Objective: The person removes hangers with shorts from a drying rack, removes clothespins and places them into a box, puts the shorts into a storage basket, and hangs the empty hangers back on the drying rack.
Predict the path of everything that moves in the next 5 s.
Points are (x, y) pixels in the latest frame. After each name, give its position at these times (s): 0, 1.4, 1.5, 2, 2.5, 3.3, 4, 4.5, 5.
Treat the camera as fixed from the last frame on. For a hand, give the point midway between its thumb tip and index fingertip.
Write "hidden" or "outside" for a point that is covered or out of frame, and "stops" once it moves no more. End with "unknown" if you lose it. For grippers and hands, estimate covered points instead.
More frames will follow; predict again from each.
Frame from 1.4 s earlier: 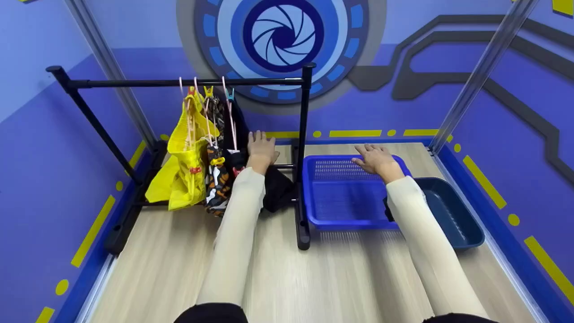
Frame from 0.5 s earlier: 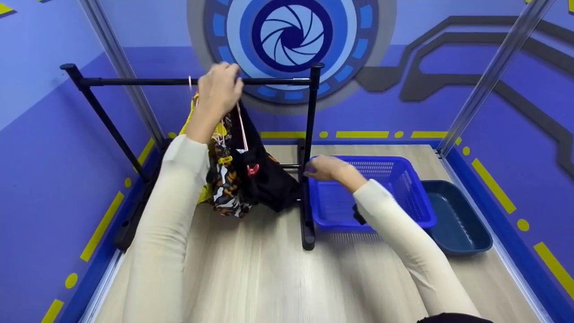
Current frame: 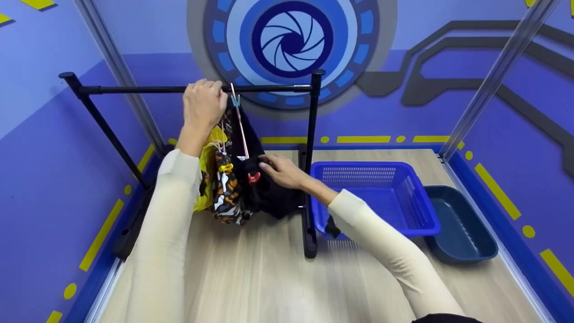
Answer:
black shorts: (267, 184) (267, 182) (267, 182) (273, 188) (285, 196) (313, 198) (326, 202) (331, 187) (348, 151)
pink wire hanger: (240, 126) (249, 126) (250, 126) (260, 124) (272, 124) (294, 121) (320, 123) (333, 112) (357, 64)
red clothespin: (254, 177) (262, 170) (262, 171) (277, 175) (308, 171) (353, 164) (383, 158) (404, 128) (437, 71)
light blue clothespin: (236, 100) (236, 100) (236, 100) (245, 99) (244, 102) (249, 102) (261, 107) (264, 105) (276, 66)
left hand: (225, 92) (223, 92) (222, 92) (224, 93) (222, 95) (249, 115) (259, 119) (265, 121) (274, 83)
right hand: (263, 165) (255, 160) (255, 160) (267, 161) (294, 159) (331, 154) (366, 148) (389, 132) (424, 79)

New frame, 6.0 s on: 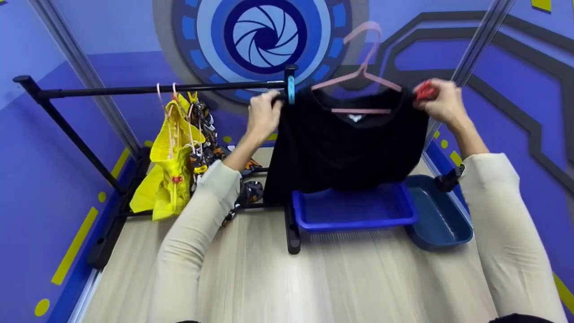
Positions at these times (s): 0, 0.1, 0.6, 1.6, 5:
black shorts: (345, 146) (343, 158) (335, 187) (334, 193) (336, 193)
pink wire hanger: (361, 88) (360, 102) (344, 158) (335, 166) (334, 167)
red clothespin: (424, 92) (418, 108) (395, 165) (381, 168) hidden
light blue clothespin: (291, 90) (294, 101) (290, 152) (283, 173) (283, 174)
left hand: (286, 103) (287, 113) (282, 164) (281, 185) (280, 186)
right hand: (414, 105) (410, 122) (393, 175) (381, 169) (441, 209)

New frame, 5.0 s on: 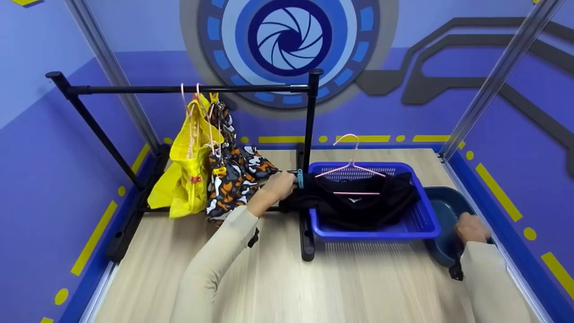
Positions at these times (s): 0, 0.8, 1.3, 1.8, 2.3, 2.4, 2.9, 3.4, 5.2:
pink wire hanger: (352, 174) (351, 174) (361, 186) (354, 181) (354, 178) stops
right hand: (466, 224) (372, 185) (317, 184) (302, 183) stops

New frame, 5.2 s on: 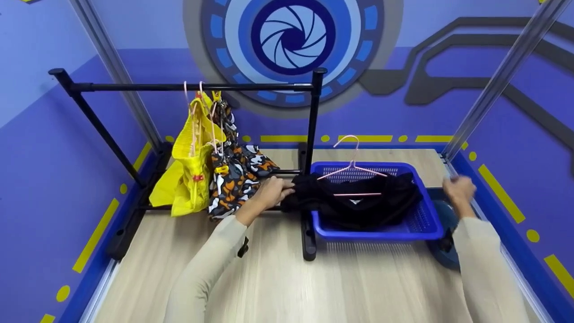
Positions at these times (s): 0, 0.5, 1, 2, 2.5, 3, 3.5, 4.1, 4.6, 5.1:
left hand: (299, 190) (299, 190) (299, 190) (299, 188) (312, 187) (318, 184) (310, 181) (312, 179) (315, 178) (321, 175)

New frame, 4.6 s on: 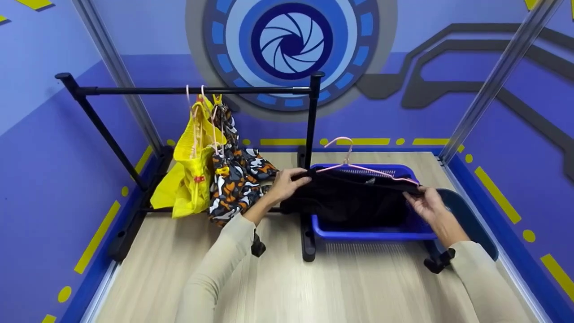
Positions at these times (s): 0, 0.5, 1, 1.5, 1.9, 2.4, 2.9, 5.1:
pink wire hanger: (350, 169) (356, 170) (361, 162) (363, 163) (368, 168) (369, 170) (376, 169) (430, 134)
left hand: (313, 179) (320, 177) (326, 171) (326, 170) (330, 171) (331, 172) (333, 173) (342, 219)
right hand: (416, 190) (413, 190) (403, 185) (434, 181) (414, 166) (394, 176) (401, 174) (434, 165)

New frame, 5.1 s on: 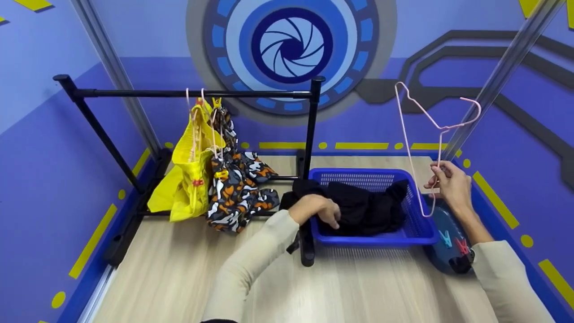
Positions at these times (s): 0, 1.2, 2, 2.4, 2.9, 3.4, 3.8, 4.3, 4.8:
pink wire hanger: (429, 139) (386, 173) (332, 160) (299, 140) (282, 134) (272, 143) stops
left hand: (341, 224) (220, 93) stops
right hand: (433, 170) (401, 189) (352, 175) (310, 154) (284, 149) (274, 163) (269, 184) (288, 187) (360, 188)

